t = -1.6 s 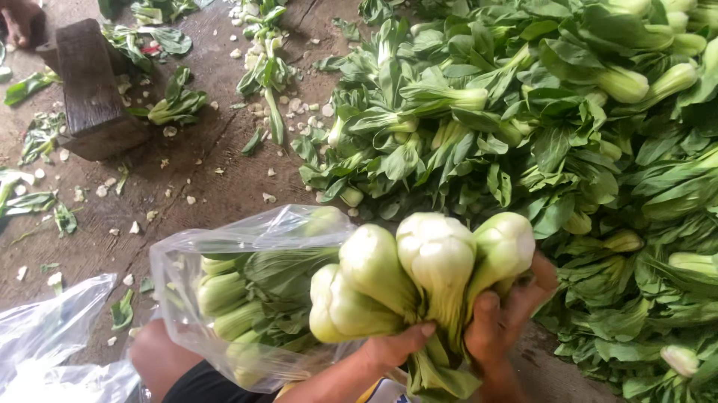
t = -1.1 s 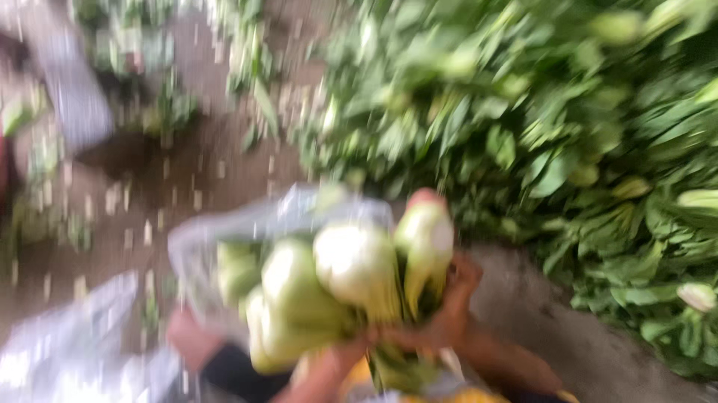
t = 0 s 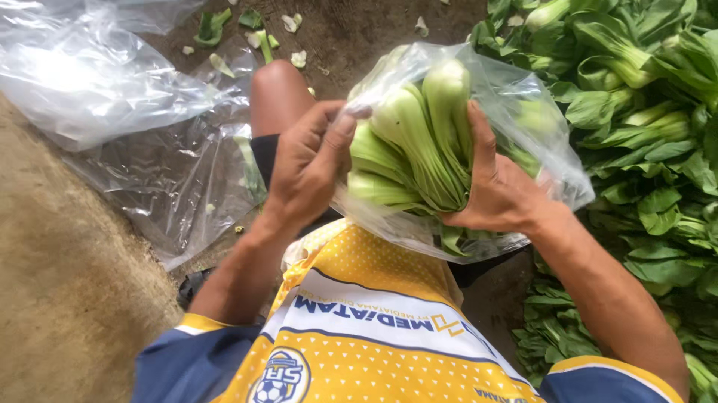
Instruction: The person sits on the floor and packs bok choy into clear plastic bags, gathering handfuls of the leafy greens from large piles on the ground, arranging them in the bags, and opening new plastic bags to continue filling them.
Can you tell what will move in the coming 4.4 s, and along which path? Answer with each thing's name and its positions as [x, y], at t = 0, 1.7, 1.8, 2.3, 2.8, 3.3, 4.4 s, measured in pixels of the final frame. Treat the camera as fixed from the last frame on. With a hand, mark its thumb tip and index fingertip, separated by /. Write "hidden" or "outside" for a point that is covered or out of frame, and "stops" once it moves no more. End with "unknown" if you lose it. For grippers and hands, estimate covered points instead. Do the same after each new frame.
clear plastic bag of bok choy: [460, 151] [462, 156] [439, 147] [431, 164] [470, 202] [466, 178] [489, 158]
bunch of bok choy: [421, 146] [423, 181] hidden hidden hidden hidden hidden
left hand: [352, 117]/[370, 111] [447, 124]/[391, 59] [389, 208]/[353, 139] [340, 231]/[340, 193] [330, 253]/[318, 184] [416, 229]/[478, 156] [366, 201]/[365, 186]
right hand: [438, 217]/[474, 102] [405, 152]/[398, 119] [396, 220]/[379, 193] [366, 241]/[357, 203] [469, 256]/[462, 251] [633, 220]/[650, 225] [603, 262]/[643, 298]

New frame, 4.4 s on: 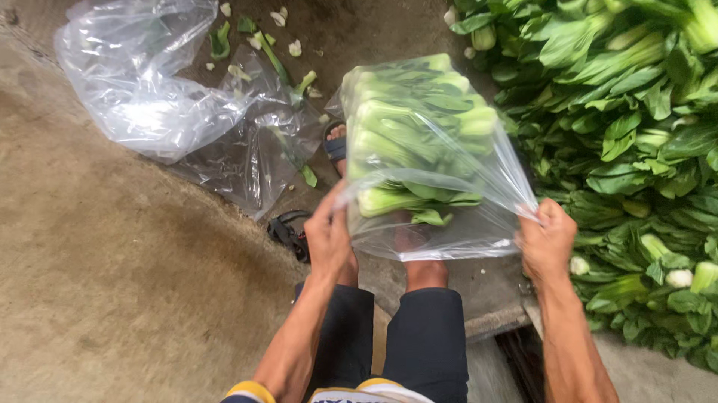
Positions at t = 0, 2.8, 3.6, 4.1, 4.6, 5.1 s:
bunch of bok choy: hidden [641, 187] [529, 204] [591, 211] [515, 200] [504, 177]
left hand: [345, 201]/[346, 186] [671, 190]/[637, 159] [536, 207]/[522, 162] [551, 218]/[538, 190] [512, 205]/[504, 169] [505, 200]/[490, 168]
right hand: [514, 201]/[533, 224] outside [678, 165]/[692, 168] [670, 225]/[669, 202] [670, 167]/[660, 161] outside

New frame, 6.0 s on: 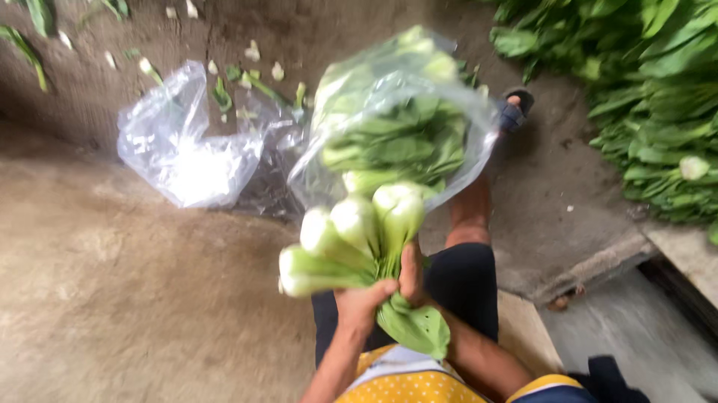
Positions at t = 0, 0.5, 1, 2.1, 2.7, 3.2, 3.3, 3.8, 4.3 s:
clear plastic bag of bok choy: [393, 123] [396, 122] [395, 136] [375, 127] [343, 124] [341, 121] [341, 126] [351, 143] [357, 128]
bunch of bok choy: [365, 252] [366, 195] [425, 164] hidden hidden hidden hidden hidden hidden
left hand: [395, 282]/[370, 248] [377, 230]/[364, 191] [419, 189]/[410, 150] [412, 130]/[418, 98] [390, 184]/[387, 175] [367, 175]/[367, 156] [381, 188]/[378, 168] [416, 205]/[426, 182] [401, 167]/[422, 144]
right hand: [390, 252]/[389, 222] [483, 145]/[475, 145] [516, 153]/[501, 154] [396, 167]/[404, 165] [432, 200]/[437, 196] [427, 211]/[437, 201] [425, 198]/[426, 197] [434, 221]/[436, 223] [420, 205]/[424, 213]

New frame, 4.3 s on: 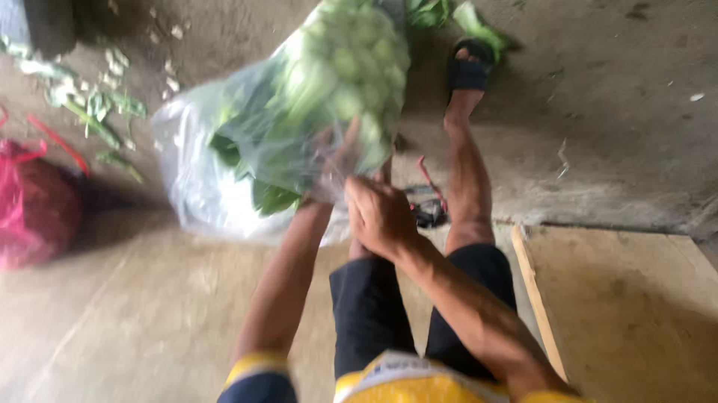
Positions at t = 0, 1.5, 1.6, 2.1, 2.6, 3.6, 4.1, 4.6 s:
clear plastic bag of bok choy: [303, 118] [286, 124] [291, 122] [310, 122] [292, 124] [277, 94] [299, 128] [248, 112]
left hand: [358, 143]/[361, 110] [357, 104]/[292, 75] [364, 115]/[300, 80] [242, 201]/[254, 187] [217, 208]/[219, 198] [231, 209]/[229, 193] [249, 223]/[251, 209] [369, 234]/[323, 228]
right hand: [354, 191]/[361, 198] [295, 86]/[294, 80] [309, 81]/[303, 73] [430, 152]/[413, 135] [325, 57]/[340, 39] [322, 138]/[296, 80] [386, 230]/[359, 165] outside

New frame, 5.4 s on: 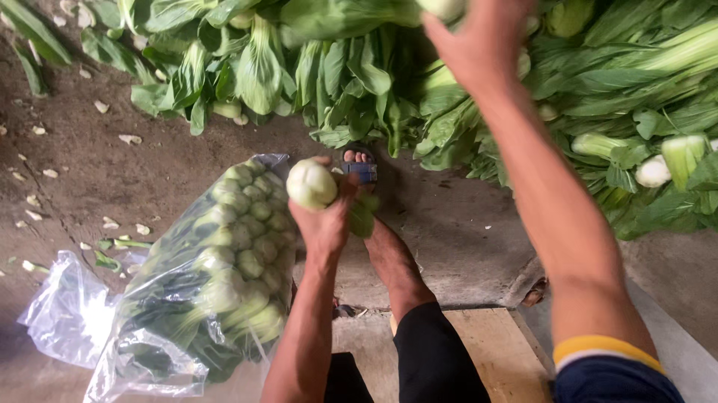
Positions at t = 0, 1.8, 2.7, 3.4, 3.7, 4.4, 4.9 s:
bunch of bok choy: [325, 190] [288, 234] [336, 228] [354, 237] [361, 260] [196, 339] [166, 343]
left hand: [360, 176]/[330, 155] [314, 248]/[300, 212] [354, 249]/[336, 212] [366, 271]/[359, 244] [332, 291]/[339, 263] outside [49, 376]/[44, 364]
right hand: [448, 34]/outside [491, 32]/[615, 9] [492, 81]/[544, 67] [384, 252]/[396, 191] [354, 315]/[379, 228] [235, 378]/[186, 314] [199, 355]/[119, 323]

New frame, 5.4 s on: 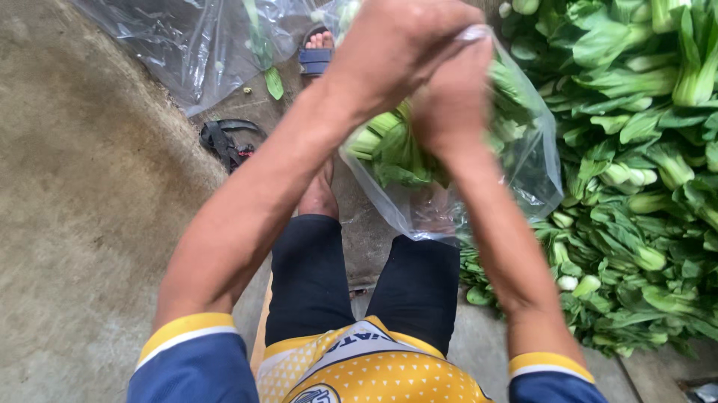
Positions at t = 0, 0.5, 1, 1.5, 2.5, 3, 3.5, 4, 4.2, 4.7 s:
clear plastic bag of bok choy: [454, 123] [442, 51] [434, 50] [448, 82] [493, 100] [473, 105] [469, 108] [446, 95] [455, 92] [432, 115]
left hand: [477, 43]/[475, 33] [342, 118]/[336, 88] [361, 142]/[352, 122] [300, 32]/[300, 17] [347, 34]/[349, 8] [356, 45]/[356, 20] [385, 57]/[393, 32] [352, 97]/[347, 79] [366, 119]/[363, 96] [341, 112]/[341, 100]
right hand: [415, 65]/[431, 31] [375, 83]/[397, 27] [382, 126]/[378, 103] outside [366, 24]/[379, 17] [349, 1]/[350, 2] [410, 22]/[414, 28] [330, 102]/[347, 97] [345, 117]/[364, 104] [370, 40]/[357, 22]

